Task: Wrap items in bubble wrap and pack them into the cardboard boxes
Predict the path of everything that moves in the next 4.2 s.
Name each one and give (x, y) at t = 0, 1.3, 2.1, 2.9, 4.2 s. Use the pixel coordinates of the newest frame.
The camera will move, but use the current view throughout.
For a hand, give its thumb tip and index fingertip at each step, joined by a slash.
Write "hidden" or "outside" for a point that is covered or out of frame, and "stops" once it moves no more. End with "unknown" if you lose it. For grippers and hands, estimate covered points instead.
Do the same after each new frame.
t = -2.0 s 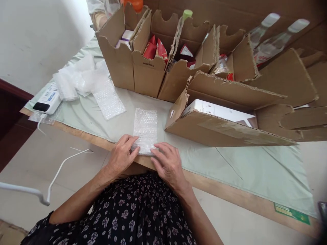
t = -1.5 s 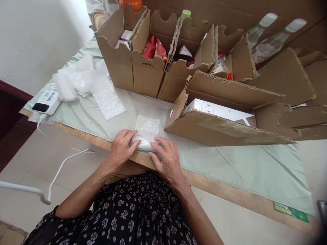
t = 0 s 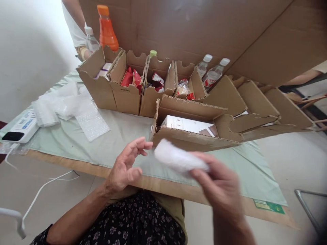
bubble wrap sheet: (179, 159) (167, 126) (208, 140) (155, 142) (210, 142)
cardboard box with white carton: (194, 129) (192, 131) (286, 161) (190, 147) (218, 127)
left hand: (144, 166)/(145, 140) (154, 155)/(153, 132) (194, 178)/(191, 139) (155, 169)/(150, 147) (196, 184)/(214, 166)
right hand: (186, 163)/(182, 154) (168, 122)/(161, 126) (266, 182)/(289, 172) (198, 172)/(208, 161) unknown

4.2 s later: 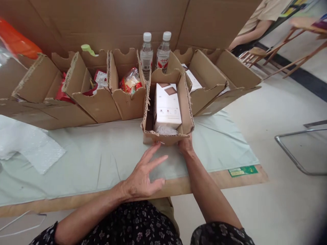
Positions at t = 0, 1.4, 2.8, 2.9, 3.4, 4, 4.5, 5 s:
bubble wrap sheet: (167, 130) (165, 123) hidden hidden hidden hidden hidden hidden
cardboard box with white carton: (168, 112) (164, 106) (169, 104) (169, 103) (169, 103) (168, 103) (166, 99) (164, 81)
left hand: (161, 179)/(171, 156) (162, 135)/(149, 123) (163, 133)/(149, 123) (161, 133)/(150, 124) (160, 134)/(151, 128) (159, 133)/(150, 124) (151, 130)/(148, 120) (157, 125)/(152, 112)

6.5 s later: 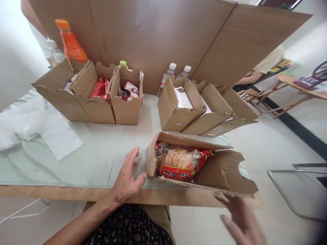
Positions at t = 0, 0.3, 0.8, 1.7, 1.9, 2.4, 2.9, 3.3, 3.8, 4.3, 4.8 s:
cardboard box with rice cracker bag: (197, 165) (193, 145) (172, 125) stops
bubble wrap sheet: (61, 138) (61, 138) (61, 138) (68, 143) (117, 161) (134, 162) (134, 163) (136, 164) (134, 164) (134, 169) (123, 165)
left hand: (142, 172)/(138, 149) (152, 160)/(153, 144) (137, 150)/(134, 133) (97, 187)/(102, 181) (94, 186)/(100, 180) (130, 166)/(133, 153) (131, 168)/(136, 154) (129, 172)/(129, 156) (117, 173)/(119, 159) (111, 164)/(112, 162) (119, 167)/(121, 152)
right hand: (220, 202)/(232, 185) (199, 165)/(202, 163) (183, 155)/(188, 147) (96, 148)/(92, 151) (147, 159)/(138, 159) (136, 164)/(132, 154) (140, 165)/(136, 154) (152, 169)/(154, 156) (155, 174)/(154, 163) (154, 167)/(153, 164) (131, 186)/(131, 167)

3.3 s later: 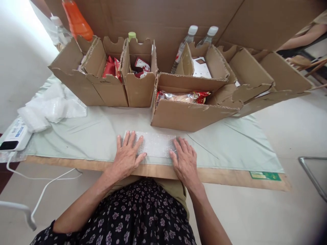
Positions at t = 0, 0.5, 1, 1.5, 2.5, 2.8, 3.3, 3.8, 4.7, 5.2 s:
bubble wrap sheet: (152, 144) (150, 145) (150, 149) (140, 145) (139, 139) (138, 140) (139, 141) (139, 148) (152, 157) (231, 136)
left hand: (145, 152)/(145, 138) (134, 152)/(135, 141) (128, 144)/(129, 143) (137, 146)/(137, 133) (134, 150)/(135, 139) (136, 160)/(136, 151) (131, 148)/(133, 143) (133, 154)/(136, 148) (146, 158)/(147, 157) (166, 115)/(170, 100)
right hand: (168, 149)/(169, 138) (171, 154)/(170, 144) (170, 147)/(169, 145) (148, 163)/(147, 147) (151, 156)/(147, 147) (149, 154)/(143, 152) (149, 154)/(146, 146) (149, 153)/(145, 147) (153, 164)/(152, 146) (244, 134)/(246, 126)

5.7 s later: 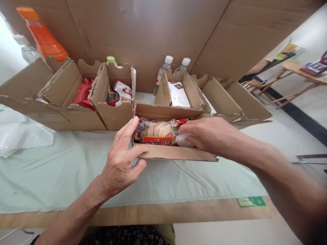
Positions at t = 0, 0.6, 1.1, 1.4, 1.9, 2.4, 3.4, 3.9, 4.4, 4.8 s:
cardboard box with rice cracker bag: (171, 136) (171, 133) (123, 134) (179, 174) (136, 156) (148, 144) (149, 96) stops
bubble wrap sheet: (184, 140) (181, 138) (158, 142) (194, 177) (153, 133) (154, 123) (153, 89) stops
cardboard box with dark red pouch: (117, 99) (117, 99) (117, 99) (117, 99) (117, 99) (117, 99) (117, 99) (114, 99) (132, 165) (160, 170)
left hand: (139, 152)/(148, 152) (139, 151)/(125, 123) (107, 185)/(82, 141) (142, 211)/(120, 168) (139, 232)/(127, 199) (151, 220)/(151, 190) (140, 188)/(150, 175) (111, 189)/(117, 181) (97, 191)/(84, 171) (113, 194)/(103, 168)
right hand: (182, 135)/(185, 141) (216, 149)/(216, 139) (179, 182)/(183, 152) (213, 190)/(209, 168) (165, 139)/(162, 120) (166, 138)/(159, 122) (162, 137)/(159, 135) (126, 110)/(123, 106) (175, 185)/(172, 182) (187, 215)/(189, 184)

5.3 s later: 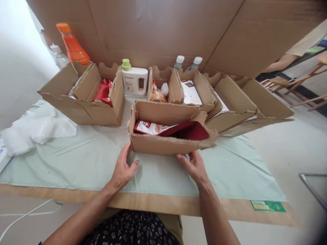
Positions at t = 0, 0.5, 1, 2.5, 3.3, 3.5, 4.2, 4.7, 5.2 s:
cardboard box with dark red pouch: (171, 131) (172, 138) (181, 132) (164, 132) stops
bubble wrap sheet: hidden hidden hidden (106, 168) (131, 209) (136, 187) (149, 166) (150, 164) (142, 173)
left hand: (137, 158)/(132, 140) (135, 160)/(136, 158) (137, 158)/(139, 148) (85, 166)/(88, 159) (124, 178)/(124, 168) (114, 172)/(112, 166) (133, 171)/(140, 165) (125, 162)/(123, 156) (116, 173)/(114, 159)
right hand: (177, 151)/(180, 146) (179, 160)/(177, 159) (180, 156)/(183, 160) (158, 183)/(164, 161) (151, 228)/(132, 234) (175, 206)/(155, 208) (152, 172)/(145, 164) (178, 170)/(178, 164) (165, 179)/(169, 165)

